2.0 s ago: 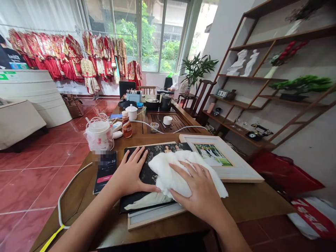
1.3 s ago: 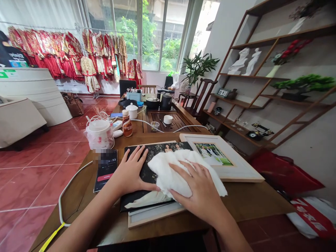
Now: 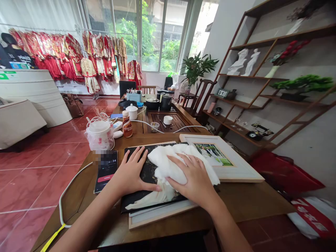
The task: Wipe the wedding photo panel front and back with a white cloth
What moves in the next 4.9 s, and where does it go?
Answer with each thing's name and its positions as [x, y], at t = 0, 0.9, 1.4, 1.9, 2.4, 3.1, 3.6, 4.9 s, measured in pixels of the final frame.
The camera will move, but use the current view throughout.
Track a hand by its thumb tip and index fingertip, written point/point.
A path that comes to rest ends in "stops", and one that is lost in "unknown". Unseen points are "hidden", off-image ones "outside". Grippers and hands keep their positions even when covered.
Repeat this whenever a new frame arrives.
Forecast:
white cloth: [182, 166] [185, 173] [183, 166] [184, 167] [185, 171] [184, 166] [192, 165] [189, 165]
right hand: [169, 177]/[168, 158] [171, 188]/[169, 164] [169, 174]/[169, 156] [171, 177]/[170, 158] [171, 184]/[169, 162] [171, 178]/[169, 158] [177, 172]/[177, 155] [177, 176]/[175, 158]

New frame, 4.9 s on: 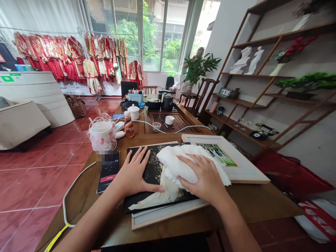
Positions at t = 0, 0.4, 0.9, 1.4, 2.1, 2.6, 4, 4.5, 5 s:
white cloth: [193, 165] [189, 166] [195, 165] [183, 166] [201, 166] [185, 167] [191, 167] [190, 167] [185, 165]
right hand: [181, 176]/[178, 158] [176, 178]/[174, 159] [183, 175]/[180, 158] [171, 181]/[168, 161] [187, 173]/[186, 157] [174, 181]/[171, 160] [178, 178]/[175, 159] [179, 178]/[176, 158] [173, 178]/[171, 158]

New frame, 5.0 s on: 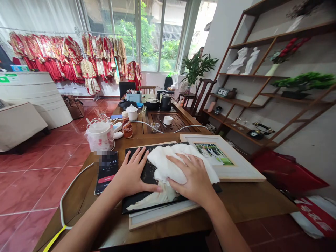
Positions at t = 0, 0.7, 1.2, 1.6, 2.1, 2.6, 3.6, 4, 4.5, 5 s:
white cloth: [182, 165] [194, 165] [184, 165] [197, 165] [182, 166] [195, 166] [185, 165] [184, 164] [189, 164] [192, 163]
right hand: [170, 178]/[168, 158] [181, 175]/[180, 157] [174, 179]/[171, 158] [183, 173]/[182, 156] [171, 180]/[169, 159] [182, 175]/[181, 157] [171, 175]/[170, 156] [171, 175]/[170, 156] [174, 172]/[174, 154] [178, 171]/[178, 154]

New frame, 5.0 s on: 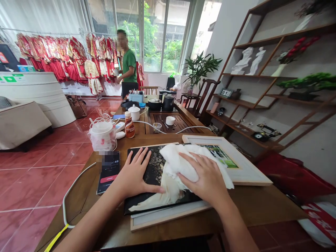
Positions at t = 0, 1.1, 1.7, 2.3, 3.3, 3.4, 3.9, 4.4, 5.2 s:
white cloth: [195, 165] [203, 165] [184, 167] [187, 167] [180, 167] [183, 167] [198, 166] [188, 167] [179, 168]
right hand: [181, 173]/[181, 155] [187, 172]/[188, 155] [170, 178]/[170, 157] [171, 175]/[172, 156] [165, 179]/[165, 158] [169, 178]/[169, 157] [181, 172]/[182, 155] [174, 176]/[174, 157] [164, 180]/[165, 159]

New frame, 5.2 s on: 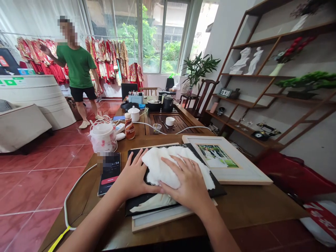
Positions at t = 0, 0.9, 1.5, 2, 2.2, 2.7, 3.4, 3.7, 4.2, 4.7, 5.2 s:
white cloth: [177, 169] [177, 169] [197, 167] [191, 167] [200, 168] [178, 168] [177, 169] [189, 168] [181, 168] [199, 167] [179, 167]
right hand: [162, 181]/[163, 160] [162, 183]/[163, 160] [180, 173]/[182, 156] [176, 176]/[176, 157] [183, 172]/[185, 155] [165, 180]/[165, 160] [163, 182]/[164, 161] [176, 178]/[175, 159] [168, 179]/[168, 159] [183, 174]/[183, 157] [165, 178]/[165, 159]

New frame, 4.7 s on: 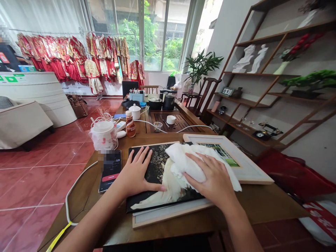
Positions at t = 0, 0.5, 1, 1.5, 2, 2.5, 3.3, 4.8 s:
white cloth: [202, 165] [181, 165] [199, 165] [185, 166] [193, 166] [195, 165] [189, 165] [181, 165]
right hand: [186, 173]/[186, 155] [168, 177]/[167, 157] [184, 172]/[184, 156] [172, 177]/[171, 158] [178, 173]/[179, 156] [181, 173]/[181, 156] [176, 176]/[176, 157] [167, 177]/[167, 158]

